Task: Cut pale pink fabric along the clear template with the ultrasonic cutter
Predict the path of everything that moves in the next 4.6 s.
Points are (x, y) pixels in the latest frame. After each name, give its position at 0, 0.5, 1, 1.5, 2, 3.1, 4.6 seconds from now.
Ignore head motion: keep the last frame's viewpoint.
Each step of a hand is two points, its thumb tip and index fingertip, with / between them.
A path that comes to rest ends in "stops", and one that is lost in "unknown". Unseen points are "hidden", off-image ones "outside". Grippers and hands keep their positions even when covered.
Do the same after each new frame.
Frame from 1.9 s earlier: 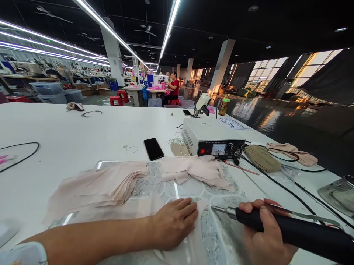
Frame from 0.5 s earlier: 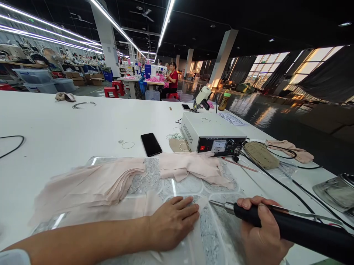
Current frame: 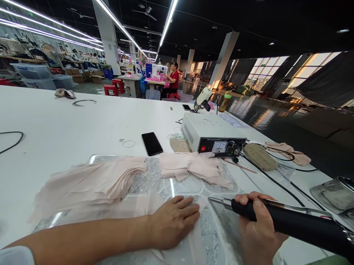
black handheld ultrasonic cutter: (282, 219) (279, 216) (273, 216) (270, 214) (282, 226) (278, 213) outside
left hand: (195, 223)/(201, 215) (195, 223)/(201, 215) (194, 224)/(199, 217) (194, 225)/(199, 218) (194, 224)/(200, 217) (194, 247)/(197, 241) (203, 247)/(204, 240)
right hand: (253, 198)/(259, 199) (250, 196)/(256, 199) (244, 196)/(248, 198) (239, 194)/(244, 199) (251, 204)/(256, 206) (247, 194)/(252, 195) (295, 239)/(286, 234)

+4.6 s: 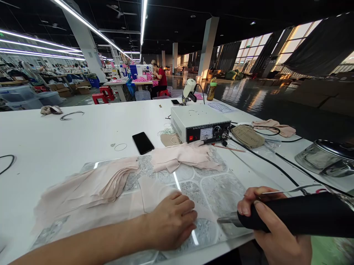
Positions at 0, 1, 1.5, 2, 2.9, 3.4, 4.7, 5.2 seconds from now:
black handheld ultrasonic cutter: (290, 216) (281, 229) (271, 217) (268, 213) (264, 205) (261, 201) (243, 193) (239, 189)
left hand: (193, 225)/(195, 220) (211, 254)/(209, 214) (212, 254)/(210, 215) (212, 252)/(209, 215) (216, 253)/(209, 215) (218, 252)/(208, 214) (205, 220)/(204, 216) (206, 220)/(205, 215)
right hand: (262, 200)/(257, 197) (257, 211)/(263, 206) (250, 201)/(256, 198) unknown

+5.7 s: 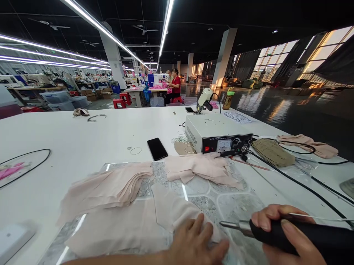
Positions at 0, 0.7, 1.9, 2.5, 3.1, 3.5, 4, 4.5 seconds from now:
black handheld ultrasonic cutter: (293, 237) (334, 251) outside outside outside outside outside outside
pale pink fabric piece: (157, 221) (181, 235) (179, 238) (177, 239) (179, 239) (179, 239) (178, 241) (177, 242)
left hand: (225, 255)/(223, 234) (201, 207)/(194, 213) (226, 246)/(228, 246) (225, 247)/(230, 255) (223, 248)/(227, 253) stops
right hand: (275, 217)/(283, 219) (295, 221)/(301, 220) outside outside outside outside outside outside

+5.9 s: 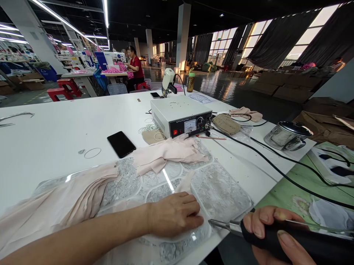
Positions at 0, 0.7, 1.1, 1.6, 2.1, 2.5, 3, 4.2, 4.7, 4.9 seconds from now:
black handheld ultrasonic cutter: (288, 240) (285, 238) (285, 238) (282, 240) (283, 236) (283, 235) (303, 241) (303, 244) (282, 238) (280, 237)
pale pink fabric piece: (153, 239) (153, 239) (154, 239) (153, 239) (154, 240) (154, 239) (161, 234) (164, 225) (155, 226) (154, 228)
left hand: (197, 221)/(199, 221) (198, 221)/(198, 221) (197, 222)/(198, 221) (198, 221)/(198, 221) (197, 221)/(196, 222) (198, 221)/(197, 221) (198, 215)/(199, 214) stops
right hand: (282, 225)/(279, 223) (276, 222)/(276, 224) (273, 220)/(274, 221) (266, 221)/(272, 228) (268, 218)/(271, 221) (265, 218)/(270, 221) (269, 218)/(271, 219) (271, 220)/(273, 223) (269, 220)/(269, 219) (269, 222)/(268, 218)

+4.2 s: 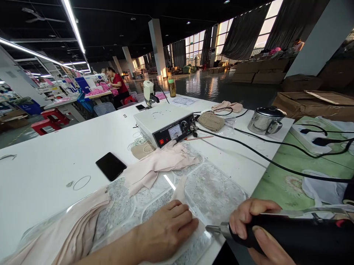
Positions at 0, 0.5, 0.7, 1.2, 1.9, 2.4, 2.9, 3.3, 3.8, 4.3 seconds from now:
black handheld ultrasonic cutter: (282, 235) (265, 233) (263, 233) (266, 233) (257, 225) (262, 232) (262, 232) (263, 234) (260, 234) (257, 229)
pale pink fabric piece: (160, 247) (152, 251) (151, 253) (152, 254) (150, 256) (151, 255) (152, 251) (152, 248) (152, 249) (153, 252)
left hand: (192, 229)/(200, 225) (192, 232)/(198, 226) (192, 233)/(198, 225) (191, 232)/(197, 227) (193, 232)/(196, 226) (192, 231)/(196, 226) (193, 232)/(198, 226) (191, 235)/(198, 228) (190, 237)/(198, 230) (190, 242)/(199, 228)
right hand: (252, 216)/(255, 220) (252, 217)/(252, 215) (251, 219)/(251, 215) (251, 218)/(251, 218) (237, 210)/(241, 212) (251, 220)/(250, 217) (250, 221)/(248, 215) (252, 223)/(250, 220) (248, 223)/(247, 221) (247, 217)/(246, 215)

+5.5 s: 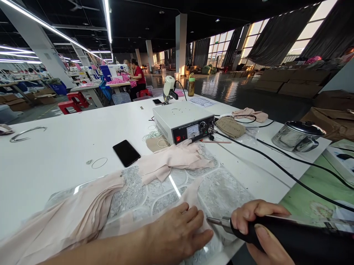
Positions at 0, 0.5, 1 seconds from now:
black handheld ultrasonic cutter: (282, 236) (284, 231) (304, 257)
pale pink fabric piece: (160, 240) (161, 240) (154, 247)
left hand: (200, 241)/(209, 231) (199, 240)/(209, 231) (185, 250)/(195, 238)
right hand: (252, 215)/(260, 221) (252, 210)/(258, 215) (276, 233)/(278, 236)

